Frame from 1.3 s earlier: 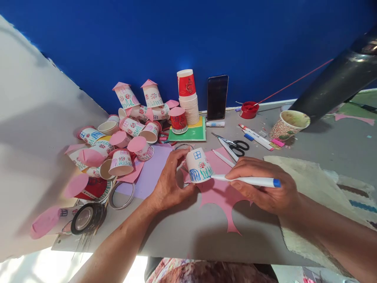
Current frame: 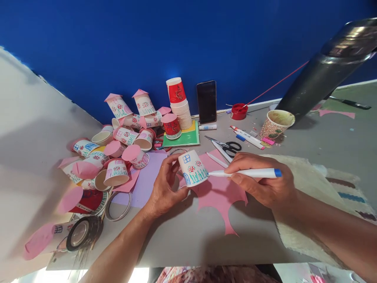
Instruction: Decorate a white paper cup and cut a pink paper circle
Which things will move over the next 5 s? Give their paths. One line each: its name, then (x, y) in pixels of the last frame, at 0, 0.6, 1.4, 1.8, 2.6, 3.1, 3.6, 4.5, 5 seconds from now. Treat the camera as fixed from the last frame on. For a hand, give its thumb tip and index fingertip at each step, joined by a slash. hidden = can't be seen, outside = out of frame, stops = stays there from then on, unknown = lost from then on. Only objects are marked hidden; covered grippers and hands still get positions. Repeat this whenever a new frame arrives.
white paper cup with house drawings: (193, 168) (192, 168) (192, 166) (189, 165) (190, 167) (195, 171) (196, 174) (196, 175) (197, 171)
white marker with blue end: (245, 173) (247, 172) (247, 171) (248, 167) (247, 168) (243, 174) (240, 176) (237, 182) (245, 167)
left hand: (193, 187)/(183, 159) (194, 184)/(183, 157) (195, 184)/(182, 156) (191, 183)/(179, 154) (192, 184)/(181, 155) (194, 190)/(187, 159) (197, 193)/(189, 163) (194, 193)/(191, 164) (199, 193)/(187, 162)
right hand: (231, 174)/(225, 176) (233, 172)/(227, 175) (232, 171)/(227, 174) (235, 168)/(231, 171) (233, 169)/(229, 171) (229, 175)/(227, 178) (226, 177)/(225, 180) (224, 182)/(223, 184) (230, 169)/(222, 162)

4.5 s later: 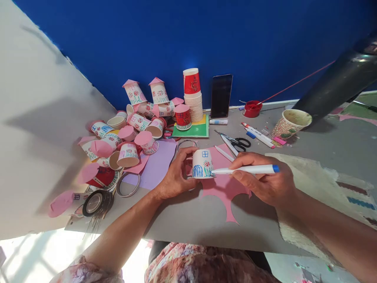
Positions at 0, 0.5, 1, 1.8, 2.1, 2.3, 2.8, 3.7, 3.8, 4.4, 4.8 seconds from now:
white paper cup with house drawings: (203, 164) (206, 159) (211, 164) (203, 164) (204, 164) (204, 163) (205, 162) (204, 161) stops
white marker with blue end: (245, 170) (255, 156) (231, 153) (240, 174) (242, 172) (249, 166) (251, 164) (250, 162) (255, 159) stops
left hand: (199, 180)/(199, 152) (205, 179)/(196, 149) (211, 195)/(204, 148) (208, 180)/(202, 152) (206, 179)/(202, 153) (206, 179)/(199, 151) (204, 178)/(198, 150) (203, 176)/(196, 151) (204, 176)/(196, 151) (208, 176)/(197, 149) (207, 176)/(197, 147)
right hand: (232, 169)/(231, 171) (239, 157)/(231, 151) (215, 183)/(216, 149) (230, 175)/(222, 173) (231, 173)/(224, 172) (236, 167)/(230, 169) (237, 166)/(231, 168) (238, 162)/(233, 166) (241, 160)/(237, 164) (244, 158)/(238, 162) (246, 159)/(240, 162)

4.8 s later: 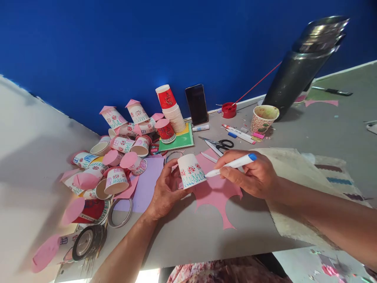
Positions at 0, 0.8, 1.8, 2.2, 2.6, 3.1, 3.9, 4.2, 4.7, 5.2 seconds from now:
white paper cup with house drawings: (191, 171) (188, 170) (183, 171) (180, 169) (183, 171) (196, 175) (187, 168) (195, 172) (192, 179) (192, 176)
white marker with blue end: (231, 166) (236, 157) (233, 165) (233, 163) (215, 160) (208, 165) (220, 160) (214, 157) (210, 152) (208, 150)
left hand: (195, 189)/(182, 161) (189, 190)/(181, 159) (185, 192)/(183, 158) (183, 188)/(182, 159) (187, 191)/(185, 161) (197, 204)/(185, 157) (189, 183)/(179, 161) (192, 183)/(195, 171) (202, 198)/(189, 170) (171, 185)/(163, 162)
right hand: (223, 167)/(219, 172) (224, 161)/(219, 164) (220, 169)/(215, 171) (221, 167)/(215, 169) (205, 190)/(201, 154) (204, 190)/(194, 164) (214, 164)/(205, 156) (212, 169)/(203, 156) (213, 169)/(212, 169) (212, 156)/(208, 156)

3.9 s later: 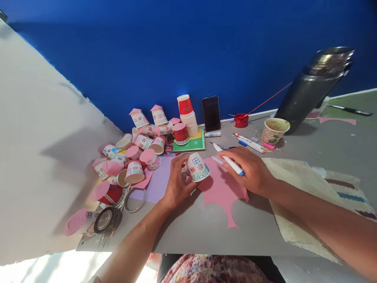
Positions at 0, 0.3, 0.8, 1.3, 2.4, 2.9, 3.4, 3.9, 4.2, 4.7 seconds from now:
white paper cup with house drawings: (198, 167) (205, 172) (202, 176) stops
white marker with blue end: (229, 160) (224, 159) (220, 154) (219, 151) (226, 163) stops
left hand: (199, 180)/(192, 159) (201, 181)/(206, 169) (210, 193)/(201, 166) (185, 175)/(181, 155) (132, 160)/(143, 147) (128, 141)/(133, 133) (147, 155)/(143, 146) (165, 160)/(165, 155) (162, 161)/(163, 156) (172, 154)/(169, 146)
right hand: (224, 164)/(216, 156) (221, 170)/(214, 158) (222, 171)/(221, 171) (222, 158)/(218, 159) (227, 156)/(222, 160) (225, 159)/(221, 163) (224, 160)/(221, 165) (220, 140)/(220, 151) (217, 120)/(215, 135) (217, 105)/(218, 121)

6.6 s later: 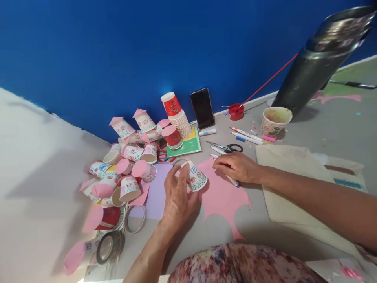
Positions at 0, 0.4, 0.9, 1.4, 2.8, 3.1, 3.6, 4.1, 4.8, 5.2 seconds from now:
white paper cup with house drawings: (196, 177) (196, 179) (198, 159) (190, 144) stops
white marker with blue end: (231, 178) (231, 178) (231, 178) (231, 178) (231, 178) (231, 178) (223, 172) (218, 159) (228, 159) (228, 159)
pink paper sheet with curved cutouts: (221, 193) (221, 193) (221, 193) (221, 193) (221, 193) (221, 193) (221, 193) (208, 183) (211, 186) (211, 189)
left hand: (192, 188)/(188, 165) (193, 190)/(183, 168) (191, 169)/(200, 156) (192, 156)/(195, 139) (192, 244)/(194, 217) (203, 237)/(205, 219) (209, 223)/(210, 200) (205, 216)/(207, 203) (210, 214)/(211, 194) (204, 214)/(205, 199)
right hand: (213, 166)/(214, 172) (212, 197)/(198, 157) (217, 160)/(211, 148) (216, 158)/(212, 155) (218, 165)/(216, 168) (225, 159)/(235, 163) (221, 175)/(232, 171) (218, 166)/(226, 165) (213, 185)/(215, 183) (216, 184)/(218, 185)

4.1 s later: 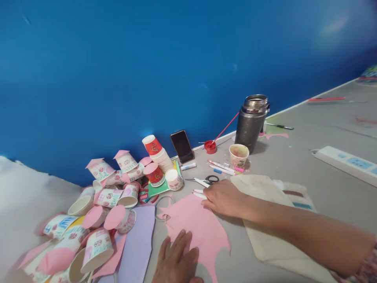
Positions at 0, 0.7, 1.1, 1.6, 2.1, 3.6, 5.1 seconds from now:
white marker with blue end: (201, 197) (211, 196) (211, 196) (203, 188) (209, 201) stops
pink paper sheet with curved cutouts: (196, 226) (199, 230) (200, 233) (200, 243) (209, 259) (197, 273) (198, 278)
left hand: (197, 275)/(197, 254) (201, 270)/(200, 240) (193, 273)/(193, 249) (197, 266)/(197, 263) outside (196, 269)/(193, 244) (178, 249)/(180, 239)
right hand: (203, 204)/(211, 202) (201, 228)/(203, 225) (204, 226)/(207, 227) (208, 198)/(211, 199) (201, 225)/(203, 221) (192, 224)/(191, 220) unknown

